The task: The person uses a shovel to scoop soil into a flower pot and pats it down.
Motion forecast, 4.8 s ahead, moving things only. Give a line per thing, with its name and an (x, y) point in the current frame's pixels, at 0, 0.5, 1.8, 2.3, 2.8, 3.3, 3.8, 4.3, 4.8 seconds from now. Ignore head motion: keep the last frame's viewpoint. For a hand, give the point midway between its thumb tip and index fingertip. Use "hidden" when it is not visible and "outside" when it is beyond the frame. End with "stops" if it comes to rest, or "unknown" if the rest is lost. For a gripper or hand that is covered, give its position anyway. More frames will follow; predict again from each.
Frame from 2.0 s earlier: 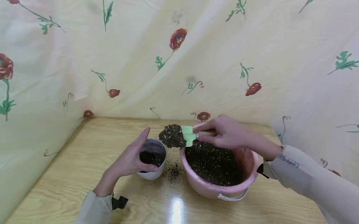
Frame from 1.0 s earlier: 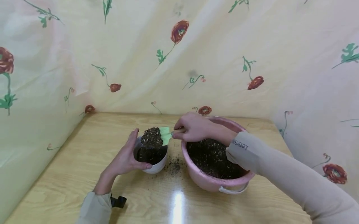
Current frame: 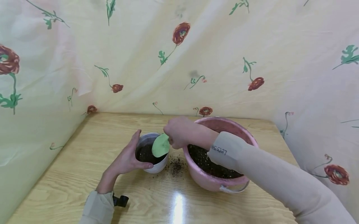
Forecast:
green trowel with wooden handle: (164, 142) (169, 136) (230, 136) (232, 139) (223, 143) (219, 146) (213, 151) (213, 153) (218, 148)
left hand: (152, 147) (158, 145) (194, 141) (201, 141) stops
right hand: (180, 138) (190, 131) (246, 140) (253, 144) (241, 146) (233, 150) (228, 152) (230, 153) (233, 151)

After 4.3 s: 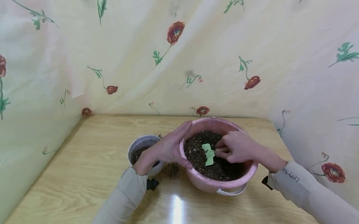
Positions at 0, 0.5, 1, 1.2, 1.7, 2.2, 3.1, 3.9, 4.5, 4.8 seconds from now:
green trowel with wooden handle: (210, 154) (215, 149) (227, 147) (229, 148) (223, 142) (206, 133) (175, 136) (163, 139) (164, 136) (168, 133)
left hand: (198, 144) (198, 143) (200, 142) (199, 142) (188, 142) (171, 142) unknown
right hand: (227, 154) (230, 151) (239, 149) (242, 150) (235, 143) (220, 135) (195, 135) (181, 131) (183, 129) (190, 129)

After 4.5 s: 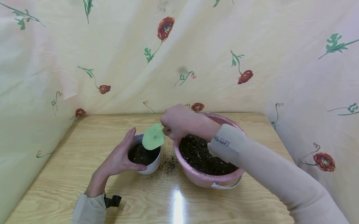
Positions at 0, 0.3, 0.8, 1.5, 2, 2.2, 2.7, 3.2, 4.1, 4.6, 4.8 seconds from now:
green trowel with wooden handle: (158, 134) (161, 131) (178, 126) (197, 128) (210, 137) (213, 140) (217, 146) (215, 150) (205, 149) (209, 143) (210, 141)
left hand: (147, 147) (147, 148) (148, 151) (140, 143) (169, 152) (177, 148) (178, 136) (180, 132) (179, 133) (180, 132) (177, 130)
right hand: (176, 127) (183, 126) (200, 126) (212, 128) (227, 140) (232, 143) (237, 149) (233, 153) (223, 152) (224, 145) (225, 143)

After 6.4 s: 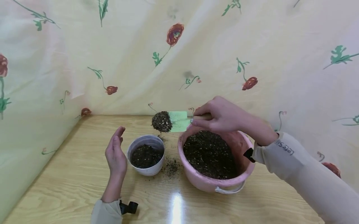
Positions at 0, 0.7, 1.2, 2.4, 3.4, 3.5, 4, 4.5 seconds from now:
green trowel with wooden handle: (182, 121) (163, 129) (159, 135) (160, 139) (192, 124) (196, 124) (218, 133) (229, 145)
left hand: (124, 131) (132, 137) (137, 141) (137, 141) (134, 129) (137, 128) (160, 123) (183, 126)
right hand: (203, 125) (184, 131) (179, 134) (178, 133) (215, 127) (219, 128) (236, 138) (249, 147)

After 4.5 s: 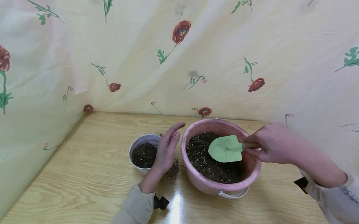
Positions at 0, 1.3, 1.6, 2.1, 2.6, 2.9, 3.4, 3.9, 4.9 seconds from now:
green trowel with wooden handle: (234, 148) (238, 161) (234, 163) (227, 162) (228, 165) (227, 164) (225, 164) (219, 162) (216, 158)
left hand: (187, 128) (196, 133) stops
right hand: (256, 152) (261, 160) (254, 162) (244, 160) (246, 164) (242, 165) (243, 164) (237, 161) (235, 157)

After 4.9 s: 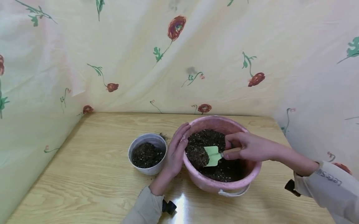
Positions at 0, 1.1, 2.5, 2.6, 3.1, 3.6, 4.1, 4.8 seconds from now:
green trowel with wooden handle: (215, 156) (218, 149) (217, 142) (217, 141) (201, 134) (185, 131) (172, 133) (168, 142)
left hand: (194, 132) (193, 132) (187, 129) (186, 129) (171, 126) (151, 125) (139, 129) (143, 136)
right hand: (234, 155) (240, 150) (237, 143) (235, 141) (215, 132) (206, 130) (189, 132) (183, 140)

